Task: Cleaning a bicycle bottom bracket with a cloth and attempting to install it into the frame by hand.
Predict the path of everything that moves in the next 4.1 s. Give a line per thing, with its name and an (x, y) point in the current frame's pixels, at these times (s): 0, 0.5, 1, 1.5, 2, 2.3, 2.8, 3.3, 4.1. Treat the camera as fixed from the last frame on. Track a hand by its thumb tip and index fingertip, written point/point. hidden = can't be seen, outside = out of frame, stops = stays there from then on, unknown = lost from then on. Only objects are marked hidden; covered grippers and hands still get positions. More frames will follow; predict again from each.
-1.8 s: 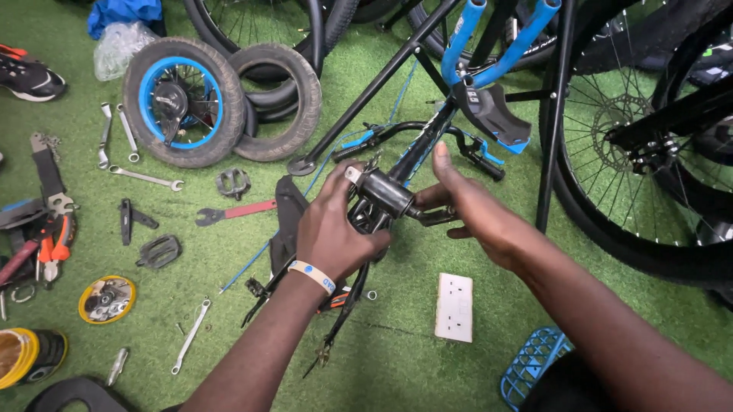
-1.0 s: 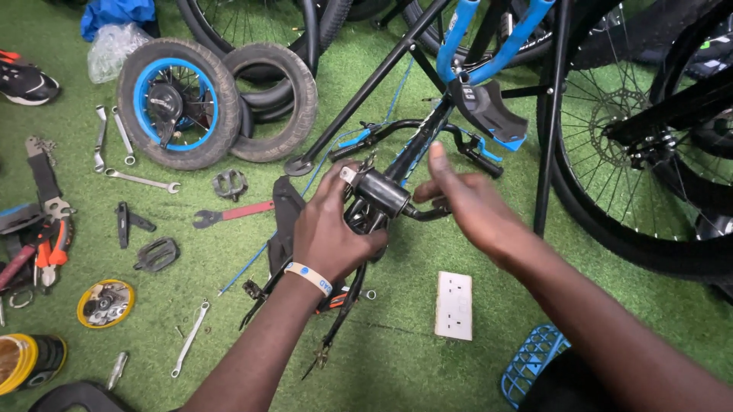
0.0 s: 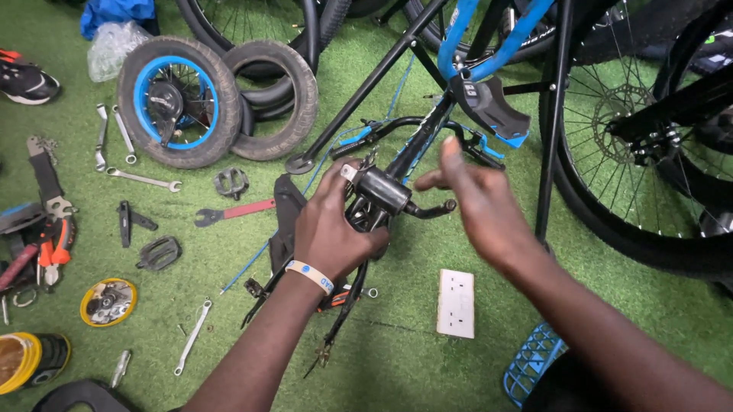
left hand: (373, 231)/(357, 168) (373, 232)/(357, 169) (370, 231)/(355, 166) (369, 231)/(355, 166) (365, 230)/(347, 165) (374, 228)/(348, 164) (379, 229)/(348, 167) (374, 231)/(345, 166) (386, 231)/(333, 170)
right hand: (451, 142)/(415, 187) (439, 159)/(398, 208) (448, 148)/(410, 199) (455, 149)/(409, 199) (528, 143)/(492, 156) (411, 233)/(413, 223) (397, 245)/(398, 216) (416, 239)/(404, 207) (420, 242)/(407, 236)

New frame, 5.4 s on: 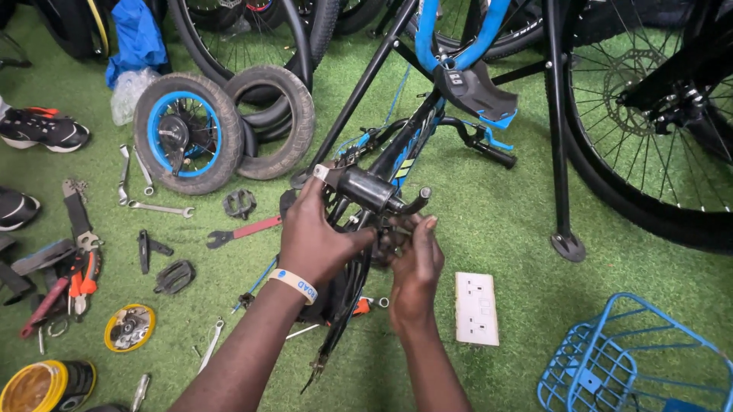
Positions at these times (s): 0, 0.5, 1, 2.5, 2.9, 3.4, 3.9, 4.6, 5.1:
left hand: (364, 232)/(336, 170) (366, 231)/(339, 173) (384, 228)/(332, 173) (361, 222)/(330, 176) (375, 231)/(336, 178) (379, 236)/(322, 173) (378, 235)/(316, 174) (372, 229)/(332, 168) (370, 233)/(332, 171)
right hand: (429, 221)/(397, 206) (480, 196)/(397, 187) (375, 231)/(387, 205) (353, 232)/(395, 190) (362, 250)/(387, 211) (398, 239)/(403, 210) (428, 242)/(404, 230) (372, 244)/(387, 214) (377, 245)/(385, 216)

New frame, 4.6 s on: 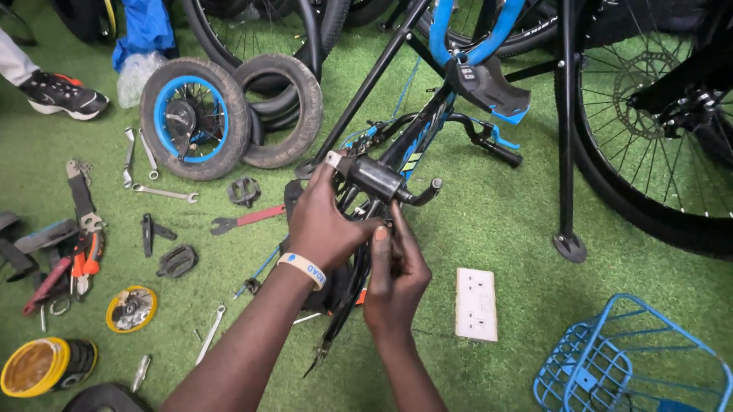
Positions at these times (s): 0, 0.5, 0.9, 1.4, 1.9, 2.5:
left hand: (380, 219)/(342, 157) (378, 223)/(342, 160) (371, 220)/(346, 165) (383, 222)/(352, 175) (378, 222)/(345, 171) (374, 219)/(345, 170)

